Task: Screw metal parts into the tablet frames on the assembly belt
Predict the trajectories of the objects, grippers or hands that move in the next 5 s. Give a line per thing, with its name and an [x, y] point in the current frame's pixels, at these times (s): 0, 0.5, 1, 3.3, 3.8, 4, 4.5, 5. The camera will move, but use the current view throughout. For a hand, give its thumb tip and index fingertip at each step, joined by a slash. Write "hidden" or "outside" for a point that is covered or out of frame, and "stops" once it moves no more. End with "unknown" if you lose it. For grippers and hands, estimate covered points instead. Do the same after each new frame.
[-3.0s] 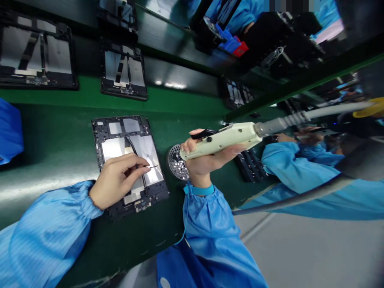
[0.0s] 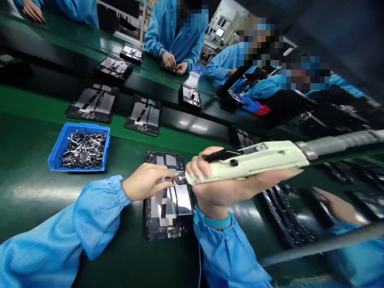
pale green electric screwdriver: [247, 163] [249, 163] [248, 163] [249, 163] [248, 163] [242, 160] [179, 134] [172, 129]
small metal bracket: [173, 178] [172, 179] [172, 178] [172, 179] [172, 180] [165, 170] [151, 153] [150, 153]
left hand: [173, 185]/[174, 181] [174, 182]/[172, 183] [175, 180]/[172, 182] [170, 181]/[172, 182] [171, 182]/[173, 184] [160, 174]/[166, 167] [148, 152]/[151, 153] [148, 153]/[150, 154]
right hand: [299, 173]/[205, 159] [302, 177]/[206, 157] [294, 173]/[206, 156] [301, 179]/[205, 163] [295, 179]/[203, 161] [285, 171]/[200, 157] [194, 130]/[160, 133] [182, 124]/[154, 129]

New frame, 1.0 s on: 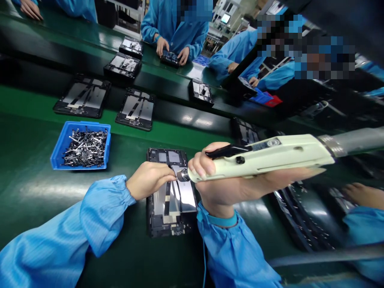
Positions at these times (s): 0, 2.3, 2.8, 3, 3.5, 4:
pale green electric screwdriver: [258, 159] [259, 159] [257, 159] [251, 156] [181, 129] [173, 124]
small metal bracket: [175, 175] [175, 176] [175, 177] [167, 167] [153, 150] [153, 149]
left hand: [178, 177]/[175, 179] [173, 178]/[175, 179] [174, 179]/[176, 181] [163, 171]/[169, 164] [151, 148]/[153, 150] [150, 149]/[153, 151]
right hand: [313, 169]/[210, 152] [322, 177]/[208, 160] [314, 177]/[207, 157] [302, 168]/[203, 154] [197, 125]/[161, 129] [184, 119]/[155, 124]

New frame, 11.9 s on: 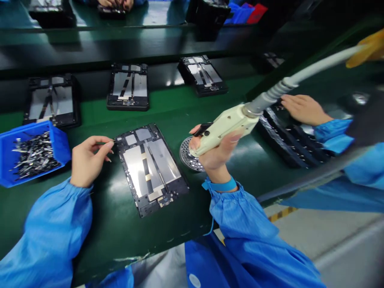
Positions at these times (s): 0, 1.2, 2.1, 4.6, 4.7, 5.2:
pale green electric screwdriver: [223, 130] [226, 131] hidden [249, 149] [252, 148] [262, 145]
black tablet frame: [150, 168] [150, 168] [150, 168] [129, 102] [125, 91] [112, 89]
black tablet frame: [52, 101] [52, 101] [52, 101] [52, 101] [52, 101] [50, 81]
small metal bracket: [114, 142] [115, 139] [123, 139] hidden hidden hidden
left hand: [116, 144]/[113, 142] [114, 141]/[112, 140] [121, 139]/[120, 142] [132, 122]/[134, 112] [131, 108]/[129, 100] unknown

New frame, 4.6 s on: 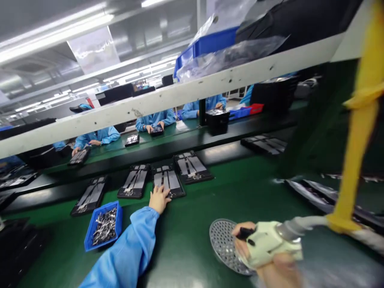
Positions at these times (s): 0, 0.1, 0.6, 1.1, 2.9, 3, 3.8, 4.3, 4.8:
pale green electric screwdriver: [269, 243] [269, 242] [270, 238] [271, 234] [240, 249] [241, 256] [190, 279] outside [221, 287]
black tablet frame: [167, 181] [165, 172] [157, 171] stops
black tablet frame: [134, 182] [134, 182] [133, 176] [131, 170] [186, 252] stops
small metal bracket: hidden hidden hidden hidden hidden hidden [169, 235] [193, 250] [195, 252]
left hand: [169, 199]/[170, 191] [168, 188]/[167, 181] unknown

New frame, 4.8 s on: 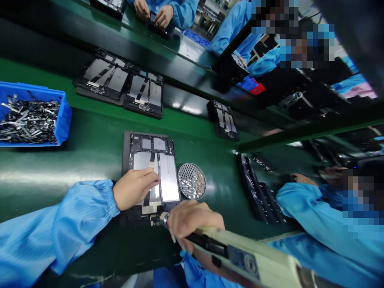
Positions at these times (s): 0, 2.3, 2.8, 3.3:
pale green electric screwdriver: [246, 258] hidden [229, 148] [158, 100]
small metal bracket: [159, 179] [135, 135] [137, 137] [138, 138]
left hand: [157, 180]/[157, 183] [133, 135]/[132, 135] [134, 137]/[134, 138] [134, 136]/[137, 137]

